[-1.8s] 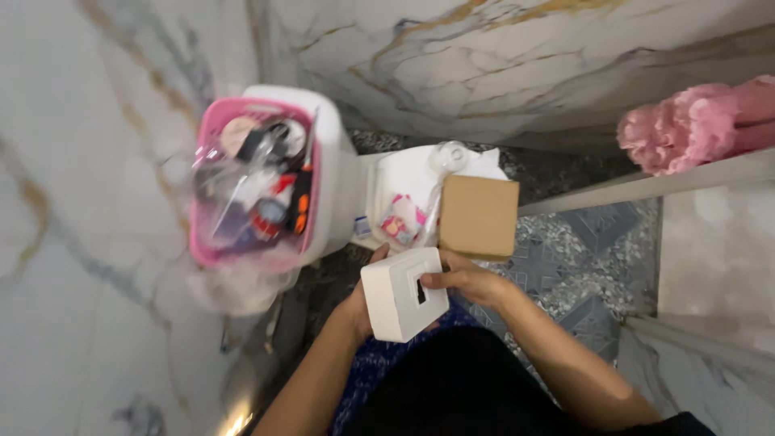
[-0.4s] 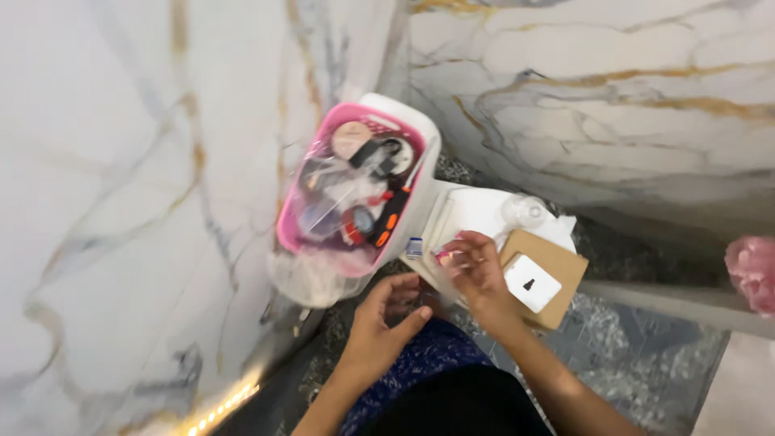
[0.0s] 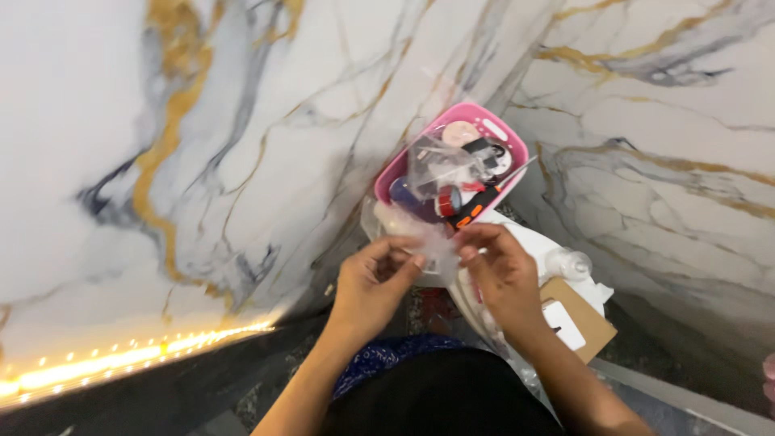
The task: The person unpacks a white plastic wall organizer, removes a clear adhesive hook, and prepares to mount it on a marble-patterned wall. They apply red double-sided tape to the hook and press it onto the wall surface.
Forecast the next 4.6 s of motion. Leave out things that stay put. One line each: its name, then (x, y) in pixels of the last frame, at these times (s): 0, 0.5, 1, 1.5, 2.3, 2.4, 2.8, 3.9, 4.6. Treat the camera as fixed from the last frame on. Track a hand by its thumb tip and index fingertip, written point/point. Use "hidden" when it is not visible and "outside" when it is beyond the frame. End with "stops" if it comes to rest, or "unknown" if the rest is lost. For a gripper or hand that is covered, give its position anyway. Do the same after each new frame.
clear adhesive hook: (436, 253) (357, 271) (375, 292) (364, 273) (333, 223) (310, 230) (260, 290) (426, 330) (410, 308)
red tape roll: (449, 201) (449, 201) (448, 200) (487, 188) (464, 192) (443, 196) (356, 251) (434, 366) (410, 343)
left hand: (420, 262)/(419, 244) (345, 271)/(340, 250) (368, 260)/(381, 264) (433, 200)/(451, 199) (311, 235)/(293, 201) (284, 244)/(267, 212) (218, 302)/(226, 280) (399, 307)/(402, 266) (384, 285)/(390, 249)
right hand: (464, 250)/(463, 231) (483, 232)/(478, 225) (451, 217)/(454, 202) (486, 210)/(490, 202) (473, 184)/(462, 153) (455, 186)/(446, 159) (383, 234)/(362, 210) (456, 267)/(447, 271) (441, 259)/(435, 265)

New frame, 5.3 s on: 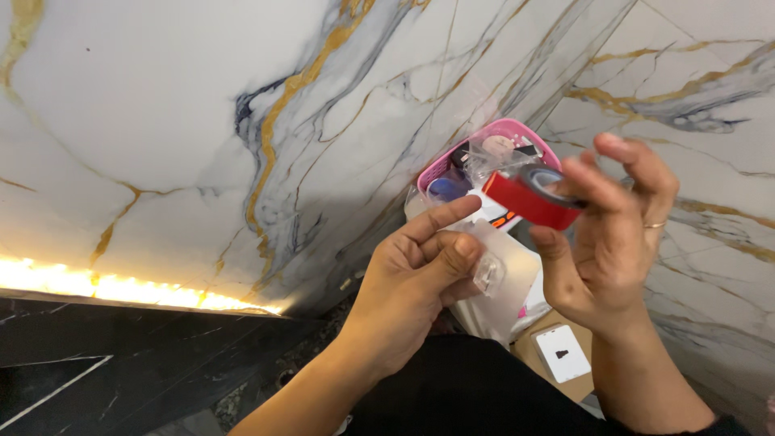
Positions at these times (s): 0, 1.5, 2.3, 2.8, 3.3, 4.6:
clear adhesive hook: (494, 272) (493, 260) (487, 258) (480, 245) (459, 231) (457, 246)
red tape roll: (539, 196) (521, 201) (517, 202) (522, 203) (532, 221) (535, 233)
left hand: (468, 237)/(479, 205) (469, 236)/(466, 217) (466, 235)/(461, 219) (455, 220)/(456, 211) (437, 208)/(438, 202) (429, 220)/(424, 215)
right hand: (537, 220)/(568, 172) (526, 231)/(546, 210) (514, 231)/(534, 209) (499, 233)/(527, 202) (510, 240)/(512, 193) (492, 224)/(503, 211)

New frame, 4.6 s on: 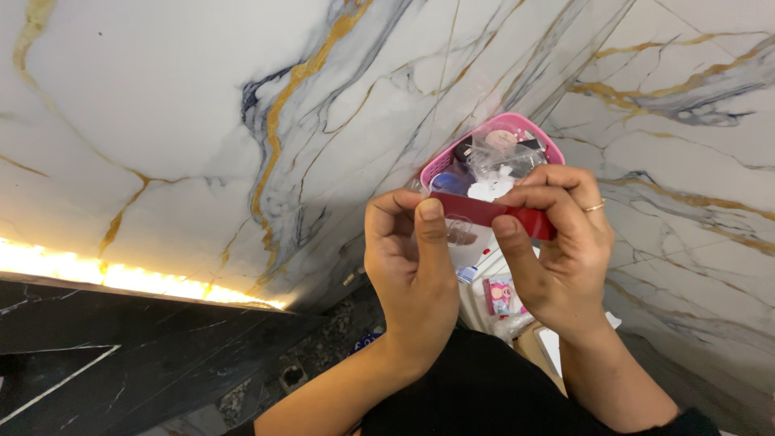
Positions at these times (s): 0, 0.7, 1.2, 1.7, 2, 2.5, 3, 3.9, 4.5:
clear adhesive hook: (461, 235) (465, 218) (492, 213) (492, 223) (488, 229) (474, 236) (471, 237) (465, 235) (458, 232)
red tape roll: (539, 222) (531, 206) (572, 190) (569, 191) (562, 195) (549, 199) (547, 201) (535, 211) (499, 202)
left hand: (434, 208)/(428, 204) (431, 200)/(425, 199) (462, 170)/(454, 141) (502, 184)/(482, 198) (497, 207)/(489, 201) (472, 209)/(476, 204) (470, 212)/(474, 208) (463, 205)/(465, 210) (451, 215)/(452, 222)
right hand: (497, 213)/(507, 200) (496, 198)/(499, 192) (532, 190)/(529, 186) (524, 197)/(525, 185) (516, 204)/(519, 188) (502, 210)/(504, 194) (501, 214)/(501, 197) (496, 211)/(490, 189) (495, 207)/(488, 174)

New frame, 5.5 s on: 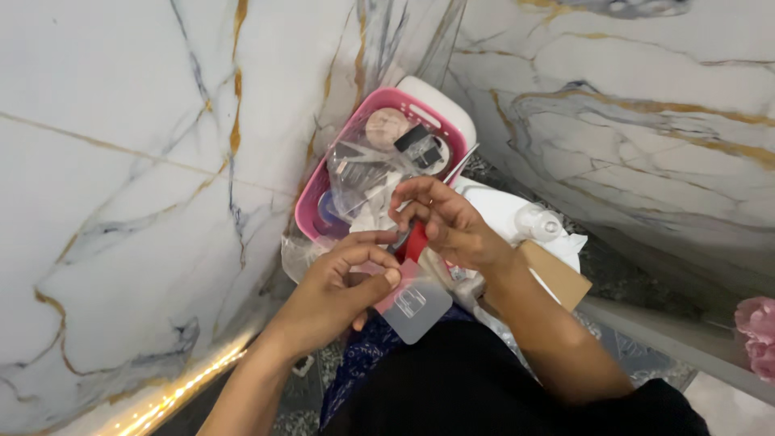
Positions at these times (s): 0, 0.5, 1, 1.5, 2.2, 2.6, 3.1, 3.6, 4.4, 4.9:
clear adhesive hook: (412, 303) (377, 320) (338, 267) (339, 255) (336, 252) (334, 264) (274, 287) (87, 339) outside outside
red tape roll: (418, 239) (374, 257) (327, 213) (328, 210) (330, 211) (330, 223) (282, 245) (142, 276) outside outside
black-handled scissors: (378, 156) (378, 156) hidden hidden (389, 182) (414, 192) (433, 372) outside outside outside
clear plastic bag: (363, 173) (414, 152) (404, 149) (408, 141) (400, 118) (400, 136) stops
left hand: (400, 277)/(402, 282) (357, 294)/(362, 298) (312, 251)/(325, 248) (316, 240)/(331, 229) (321, 236)/(328, 237) (319, 243)/(324, 241) (263, 267)/(266, 261) (50, 333)/(73, 307) outside outside
right hand: (430, 230)/(400, 190) (454, 149)/(453, 130) (432, 163)/(440, 147) (431, 184)/(436, 163) (426, 159)/(412, 152) (463, 133)/(440, 131) (450, 304)/(442, 316) (466, 364)/(454, 365) (434, 410)/(397, 427) outside

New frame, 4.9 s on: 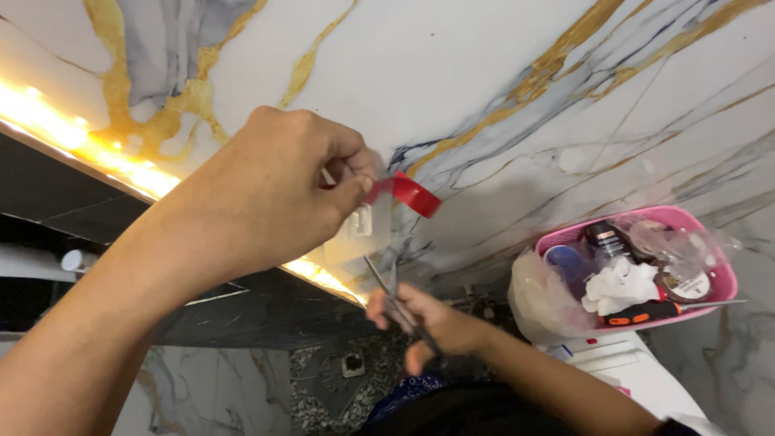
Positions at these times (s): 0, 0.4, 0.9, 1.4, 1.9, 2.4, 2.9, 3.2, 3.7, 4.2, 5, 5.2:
clear adhesive hook: (360, 224) (358, 240) (368, 237) (389, 242) (396, 242) (400, 242) (399, 249) (403, 248) (590, 241) (604, 279) (592, 279) (587, 274)
red tape roll: (417, 195) (416, 202) (431, 203) (452, 200) (461, 214) (461, 217) (466, 229) (458, 223) (672, 232) (669, 282) (642, 270) (642, 270)
black-handled scissors: (401, 308) (394, 278) (410, 271) (431, 275) (445, 274) (442, 280) (448, 283) (453, 282) (626, 286) (653, 317) (638, 307) (627, 305)
left hand: (363, 181)/(364, 186) (362, 198)/(361, 200) (371, 196)/(373, 198) (384, 202)/(381, 214) (397, 201)/(396, 208) (399, 202)/(400, 213) (401, 210)/(400, 216) (412, 209)/(410, 208) (604, 217)/(601, 215) (612, 262)/(612, 264) (602, 260)/(599, 264) (594, 257)/(591, 261)
right hand: (415, 367)/(374, 305) (400, 342)/(358, 277) (418, 339)/(384, 289) (436, 342)/(404, 290) (464, 351)/(419, 298) (482, 359)/(416, 316) (483, 358)/(426, 322) (482, 353)/(433, 317) (632, 343)/(581, 312) (666, 352)/(612, 335) (639, 330)/(605, 328) (617, 323)/(593, 327)

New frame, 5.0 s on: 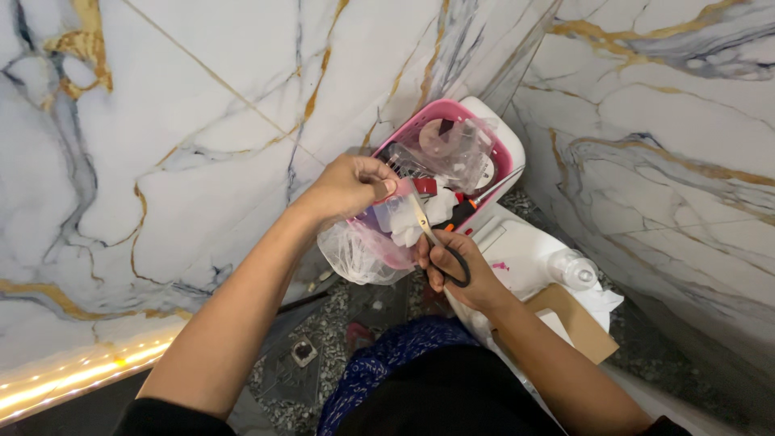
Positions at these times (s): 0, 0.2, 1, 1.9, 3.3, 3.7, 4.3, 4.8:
clear adhesive hook: (397, 207) (392, 204) (291, 237) outside outside outside outside outside
black-handled scissors: (426, 226) (422, 226) (408, 180) stops
left hand: (396, 186)/(399, 188) (389, 185)/(392, 188) (274, 215)/(279, 203) outside outside outside outside outside
right hand: (438, 245)/(421, 252) (423, 246)/(415, 253) (442, 208)/(425, 178) (4, 401)/outside outside outside outside outside

